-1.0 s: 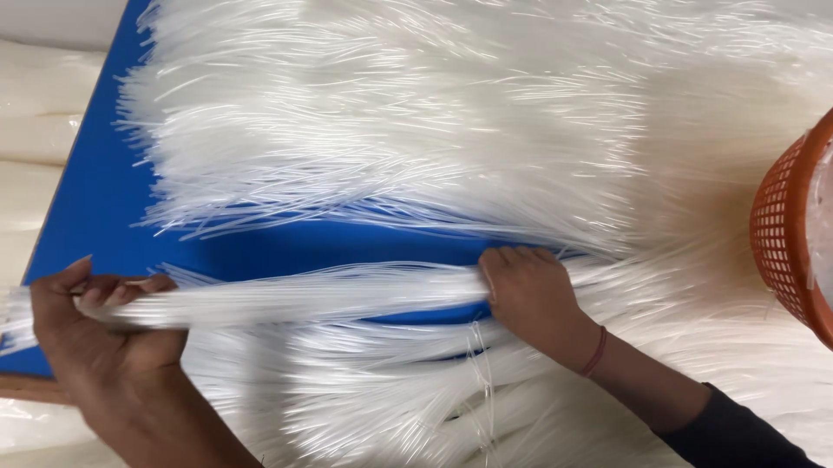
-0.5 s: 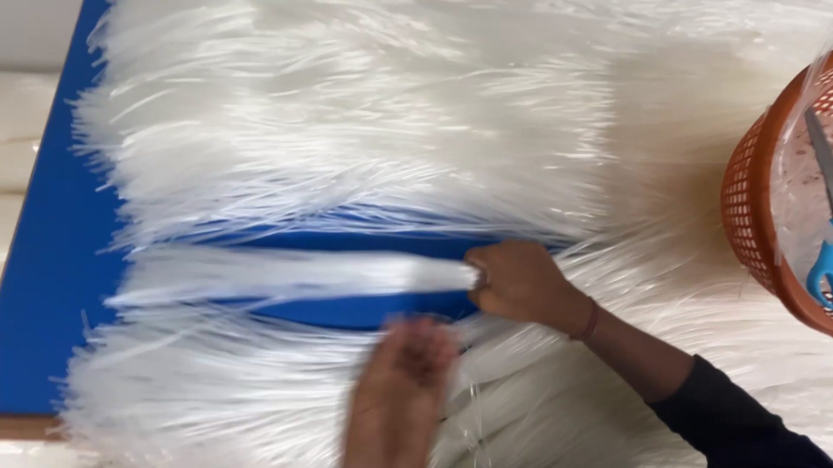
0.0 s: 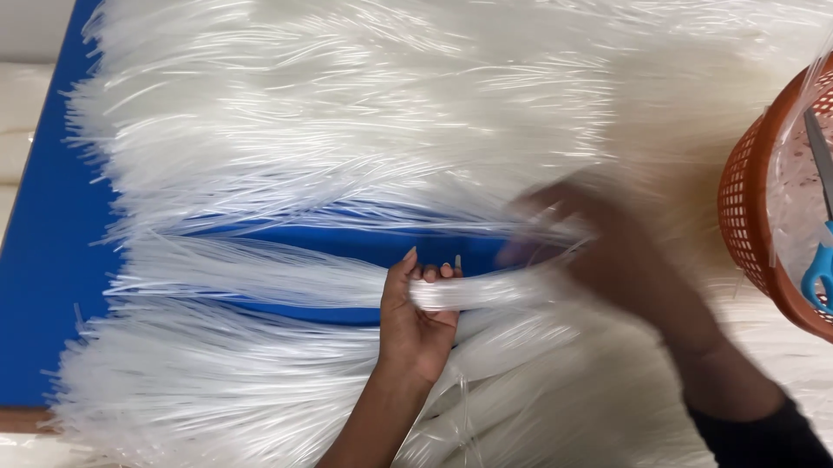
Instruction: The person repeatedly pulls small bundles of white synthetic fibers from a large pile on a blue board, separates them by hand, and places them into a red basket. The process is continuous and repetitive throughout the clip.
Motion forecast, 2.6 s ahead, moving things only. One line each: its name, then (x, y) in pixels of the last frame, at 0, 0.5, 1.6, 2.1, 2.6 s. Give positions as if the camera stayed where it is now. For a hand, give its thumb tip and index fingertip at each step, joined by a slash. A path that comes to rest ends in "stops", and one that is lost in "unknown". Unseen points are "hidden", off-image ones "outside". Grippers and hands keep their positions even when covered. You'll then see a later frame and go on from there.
thin white tying strand: hidden hidden (474, 305) (448, 318) (439, 293)
left hand: (411, 251)/(412, 277) (423, 252)/(419, 271) (456, 318)/(448, 340) (459, 279)/(445, 301) (435, 247)/(410, 260)
right hand: (548, 238)/(549, 208) (552, 184)/(552, 170) (464, 317)/(452, 279) (449, 352)/(449, 324) (472, 369)/(469, 351)

